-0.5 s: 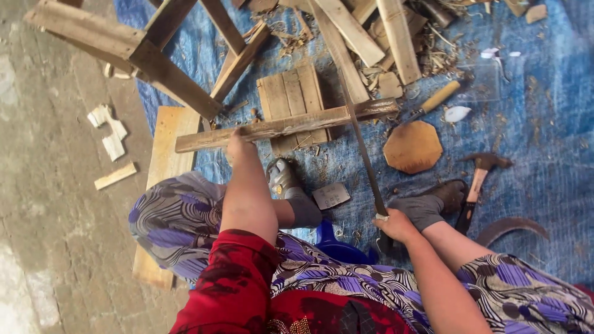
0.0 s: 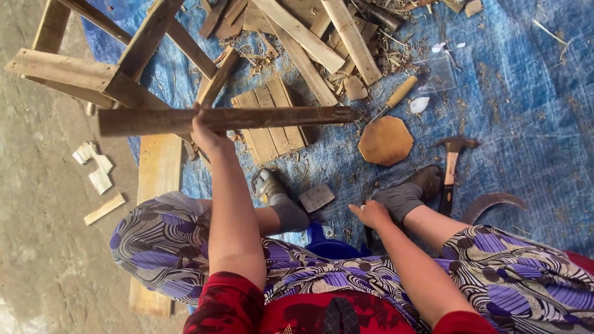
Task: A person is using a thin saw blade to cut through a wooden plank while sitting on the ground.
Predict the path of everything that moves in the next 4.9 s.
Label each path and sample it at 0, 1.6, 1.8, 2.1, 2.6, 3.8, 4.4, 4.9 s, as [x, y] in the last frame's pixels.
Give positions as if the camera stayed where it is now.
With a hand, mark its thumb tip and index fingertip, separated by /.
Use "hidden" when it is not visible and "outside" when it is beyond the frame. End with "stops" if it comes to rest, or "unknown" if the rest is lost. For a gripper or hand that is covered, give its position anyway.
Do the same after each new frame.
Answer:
long dark wooden plank: [230, 119] hidden [243, 31] [217, 32] [182, 53] [165, 84] [156, 84] [162, 80]
thin hand saw with black handle: [362, 186] [246, 114] stops
curved machete with long dark handle: [484, 203] hidden hidden hidden [367, 207] [308, 171] [305, 172] [302, 172]
right hand: [351, 205]/[363, 209] [467, 172]/[453, 176] [471, 164]/[455, 168] [486, 163]/[471, 167] [363, 149]/[347, 156] [282, 142]/[285, 151] [283, 146]/[284, 154] [281, 144]/[281, 154]

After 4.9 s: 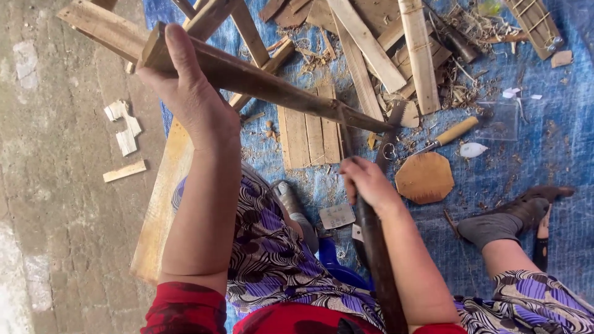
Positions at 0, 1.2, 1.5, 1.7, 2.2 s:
long dark wooden plank: [274, 90] [290, 90] [290, 93] [288, 89] [290, 94]
curved machete with long dark handle: [364, 202] [363, 212] [369, 199] [365, 200] [341, 200]
left hand: [179, 46]/[172, 44] [216, 51]/[189, 41] [205, 47]/[177, 28] [206, 41]/[193, 18] [206, 51]/[200, 31]
right hand: [344, 167]/[340, 177] [333, 171]/[330, 176] [348, 160]/[342, 165] [343, 161]/[340, 170] [315, 178]/[316, 185]

